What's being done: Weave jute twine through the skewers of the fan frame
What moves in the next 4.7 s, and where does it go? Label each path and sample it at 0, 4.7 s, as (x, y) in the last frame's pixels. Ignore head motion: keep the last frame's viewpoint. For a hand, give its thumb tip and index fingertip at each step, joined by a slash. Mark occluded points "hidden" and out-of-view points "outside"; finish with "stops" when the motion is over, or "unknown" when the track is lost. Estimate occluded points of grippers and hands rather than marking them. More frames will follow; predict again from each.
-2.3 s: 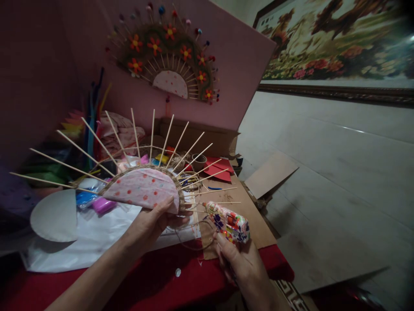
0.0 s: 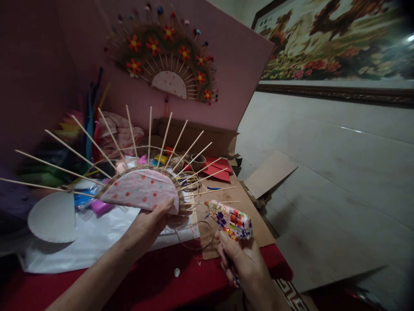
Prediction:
floral hot glue gun: (230, 222) (225, 209)
jute twine: (195, 223) (207, 215)
right hand: (220, 229)/(224, 259) (207, 219)/(206, 216)

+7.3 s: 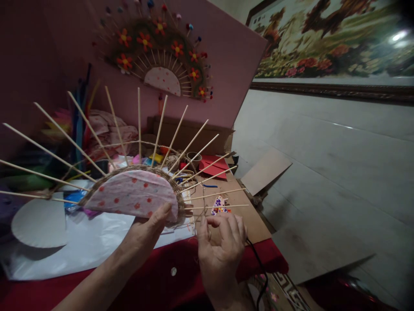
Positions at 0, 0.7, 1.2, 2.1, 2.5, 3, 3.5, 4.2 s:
jute twine: (204, 216) (205, 216) (202, 221) (200, 223) (199, 222) (197, 224) (199, 224) (192, 220)
right hand: (207, 219)/(207, 227) (206, 220)/(207, 224) (202, 230)/(210, 213) (195, 231)/(190, 231) (195, 235)/(191, 234) (196, 236)/(190, 237) (200, 236)/(194, 230) (196, 231)/(190, 227)

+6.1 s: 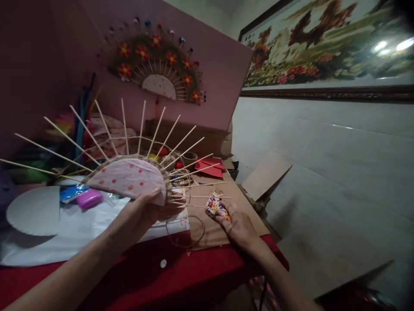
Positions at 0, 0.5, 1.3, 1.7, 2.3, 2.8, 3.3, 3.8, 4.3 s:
floral hot glue gun: (218, 208) (263, 216) (213, 238) (213, 235) (215, 235) (215, 243) (213, 249) (210, 251) (210, 253)
jute twine: (188, 217) (184, 217) (179, 215) (179, 213) (180, 215) (188, 214) (189, 218) stops
right hand: (219, 212)/(220, 200) (235, 230)/(235, 219) (197, 257)/(201, 252) (204, 252)/(196, 244) (208, 253)/(196, 243) (199, 259)/(203, 245) (197, 258)/(205, 240) (198, 257)/(206, 240) (202, 255)/(210, 240)

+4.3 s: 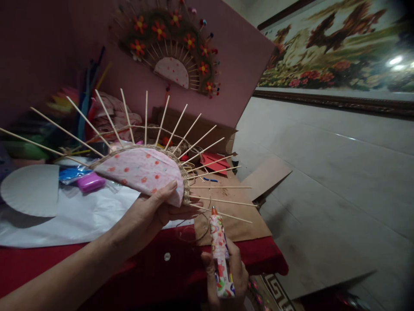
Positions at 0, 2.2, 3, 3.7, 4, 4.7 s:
polka-dot fan frame with skewers: (143, 160) (143, 160) (140, 160) (132, 155) (133, 157) (138, 157)
floral hot glue gun: (220, 251) (242, 226) (249, 234) (229, 211) (226, 206) (226, 197)
left hand: (178, 184)/(192, 193) (179, 183)/(184, 194) (176, 183)/(184, 190) (170, 176)/(182, 188) (168, 176)/(180, 188) (173, 177)/(189, 184)
right hand: (210, 252)/(218, 237) (226, 240)/(225, 224) (227, 253)/(224, 249) (232, 216)/(234, 203) (228, 213)/(230, 202) (201, 206)/(202, 205)

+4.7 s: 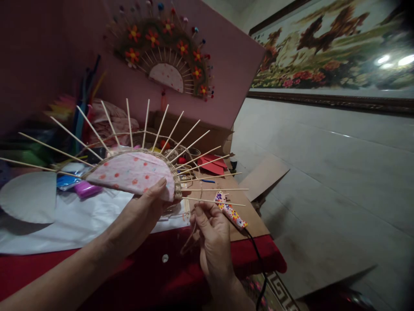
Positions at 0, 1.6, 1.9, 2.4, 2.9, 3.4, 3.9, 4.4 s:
polka-dot fan frame with skewers: (133, 162) hidden (136, 162) (138, 162) (142, 164) stops
jute twine: (195, 216) (205, 206) (205, 204) (206, 204) (202, 209) (196, 212) stops
right hand: (197, 207)/(198, 206) (205, 205)/(202, 208) (209, 207)/(207, 208) (212, 205)/(211, 205) (209, 213)/(207, 213) (204, 215)/(202, 217) stops

